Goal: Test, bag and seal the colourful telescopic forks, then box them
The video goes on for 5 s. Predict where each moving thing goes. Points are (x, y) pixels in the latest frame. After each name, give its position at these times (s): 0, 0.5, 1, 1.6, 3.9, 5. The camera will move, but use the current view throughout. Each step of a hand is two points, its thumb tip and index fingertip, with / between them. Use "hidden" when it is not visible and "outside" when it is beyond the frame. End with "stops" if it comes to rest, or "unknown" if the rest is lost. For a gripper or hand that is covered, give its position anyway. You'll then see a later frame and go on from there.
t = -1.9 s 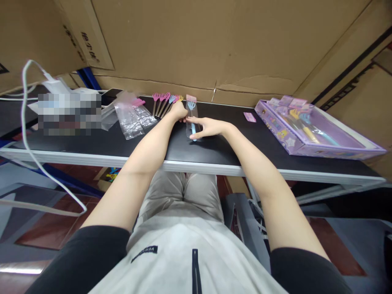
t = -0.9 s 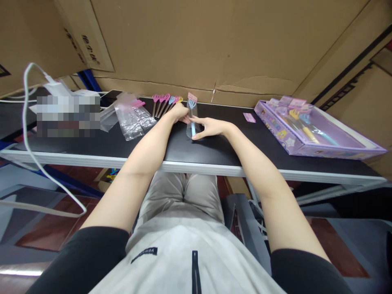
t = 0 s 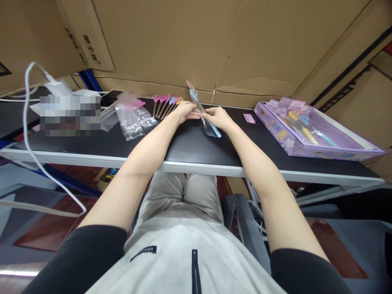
blue telescopic fork in clear bag: (203, 113) (203, 109) (202, 106) (212, 101) (288, 121) hidden
left hand: (199, 107)/(201, 106) (200, 106)/(201, 105) (201, 106)/(204, 107) (199, 113)/(199, 112) (201, 119)/(202, 120) (200, 120)/(202, 121)
right hand: (198, 115)/(200, 115) (204, 118)/(200, 111) (207, 116)/(203, 108) (217, 112)/(215, 105) (290, 120)/(289, 122) (264, 105)/(265, 103)

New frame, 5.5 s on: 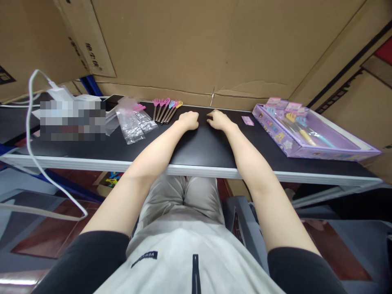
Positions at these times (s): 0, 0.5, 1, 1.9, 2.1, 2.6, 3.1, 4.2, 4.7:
pink telescopic fork with metal shaft: (170, 111) (170, 111) (170, 111) (170, 111) (170, 111) (173, 109) (173, 109) (204, 115) (204, 116)
left hand: (196, 124)/(196, 122) (189, 126)/(189, 126) (184, 119)/(185, 120) (172, 119)/(174, 116) (172, 119)/(175, 117) (170, 118)/(171, 114) (170, 119)/(169, 114) (161, 115)/(153, 105) (149, 115)/(141, 106)
right hand: (206, 119)/(205, 115) (206, 122)/(205, 117) (206, 122)/(205, 117) (206, 122)/(206, 117) (206, 122)/(206, 117) (206, 122)/(206, 117) (206, 122)/(206, 117) (200, 120)/(196, 117) (200, 121)/(196, 118)

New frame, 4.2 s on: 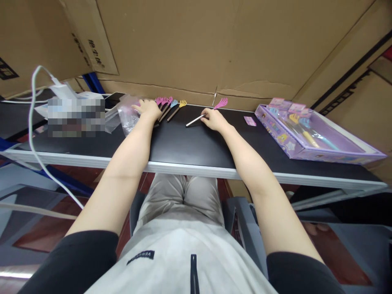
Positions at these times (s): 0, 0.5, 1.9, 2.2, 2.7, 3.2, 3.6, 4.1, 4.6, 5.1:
pink telescopic fork with metal shaft: (207, 114) (207, 114) (208, 114) (211, 110) (210, 108) (202, 112) (207, 111) (207, 109) (206, 108) (208, 105)
pink fork handle sleeve: hidden hidden (155, 100) (173, 107) (182, 114) (191, 116) (193, 116) (192, 115) (194, 113) (190, 112)
left hand: (163, 113)/(155, 103) (150, 113)/(143, 104) (163, 101)/(161, 97) (176, 110)/(180, 106) (188, 117)/(187, 117) (199, 120)/(194, 118) (130, 82)/(115, 79) (120, 78)/(112, 89) (196, 110)/(196, 116) (200, 113)/(195, 117)
right hand: (202, 119)/(198, 116) (202, 120)/(198, 117) (203, 119)/(199, 116) (202, 115)/(202, 112) (200, 113)/(200, 110) (191, 119)/(196, 117) (197, 118)/(199, 116) (198, 115)/(199, 114) (197, 115)/(199, 114) (199, 112)/(200, 110)

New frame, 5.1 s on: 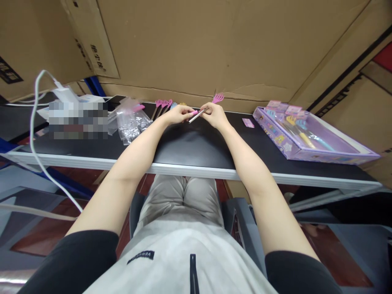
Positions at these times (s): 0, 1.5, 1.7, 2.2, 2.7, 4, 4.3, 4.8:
pink telescopic fork with metal shaft: (206, 109) (218, 106) (219, 107) (218, 109) (213, 112) stops
pink fork handle sleeve: (189, 114) (185, 115) (184, 115) (182, 114) (188, 115) (184, 112) (183, 111) (185, 107)
left hand: (199, 115)/(194, 119) (197, 116)/(192, 118) (196, 116)/(192, 118) (194, 115)/(191, 117) (196, 117)/(194, 120) (192, 112)/(191, 116) (191, 112)/(190, 115) (178, 109)/(177, 106)
right hand: (198, 114)/(199, 112) (209, 110)/(210, 104) (211, 110)/(210, 106) (210, 111)/(209, 108) (203, 116)/(201, 113) (204, 112)/(205, 114) stops

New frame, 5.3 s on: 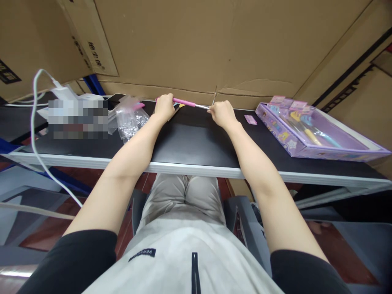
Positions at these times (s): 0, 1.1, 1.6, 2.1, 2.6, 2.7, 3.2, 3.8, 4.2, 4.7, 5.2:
pink telescopic fork with metal shaft: (214, 109) (214, 108) (209, 108) (209, 107) (204, 102) (204, 102) (208, 101) (211, 97) (217, 96) (223, 96) (224, 99)
pink fork handle sleeve: (184, 102) (187, 102) (182, 102) (182, 107) (180, 107) (180, 107) (184, 107) (183, 103) (175, 102) (171, 102) (165, 103)
left hand: (178, 103)/(176, 100) (186, 104)/(178, 100) (180, 104)/(181, 102) (189, 110)/(192, 113) (187, 107)/(189, 110) (187, 107)/(190, 109) (191, 107)/(193, 110) (190, 103)/(193, 106) (181, 101)/(184, 104) (177, 101)/(180, 103) (171, 103)/(173, 105)
right hand: (205, 110)/(209, 113) (205, 108)/(206, 112) (200, 109)/(201, 112) (199, 110)/(199, 110) (235, 76)/(226, 83) (230, 80)/(220, 92) (205, 90)/(206, 101) (211, 85)/(211, 95) (231, 81)/(230, 93) (247, 81)/(246, 94) (256, 83)/(258, 97)

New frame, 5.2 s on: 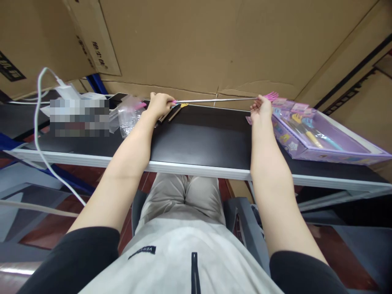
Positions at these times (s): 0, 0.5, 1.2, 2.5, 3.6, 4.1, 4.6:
pink telescopic fork with metal shaft: (226, 100) (225, 102) (213, 103) (224, 99) (217, 101) (211, 103) (212, 98)
pink fork handle sleeve: (167, 103) (167, 104) (189, 110) (181, 106) (179, 107) (186, 109) (185, 104)
left hand: (173, 103)/(175, 106) (173, 106)/(176, 108) (195, 112)/(196, 114) (188, 106)/(190, 107) (188, 108)/(189, 111) (194, 110)/(195, 112) (193, 104)/(195, 106)
right hand: (258, 84)/(260, 98) (255, 86)/(257, 101) (208, 92)/(212, 102) (243, 94)/(244, 98) (223, 93)/(227, 100) (205, 94)/(210, 101) (213, 89)/(212, 97)

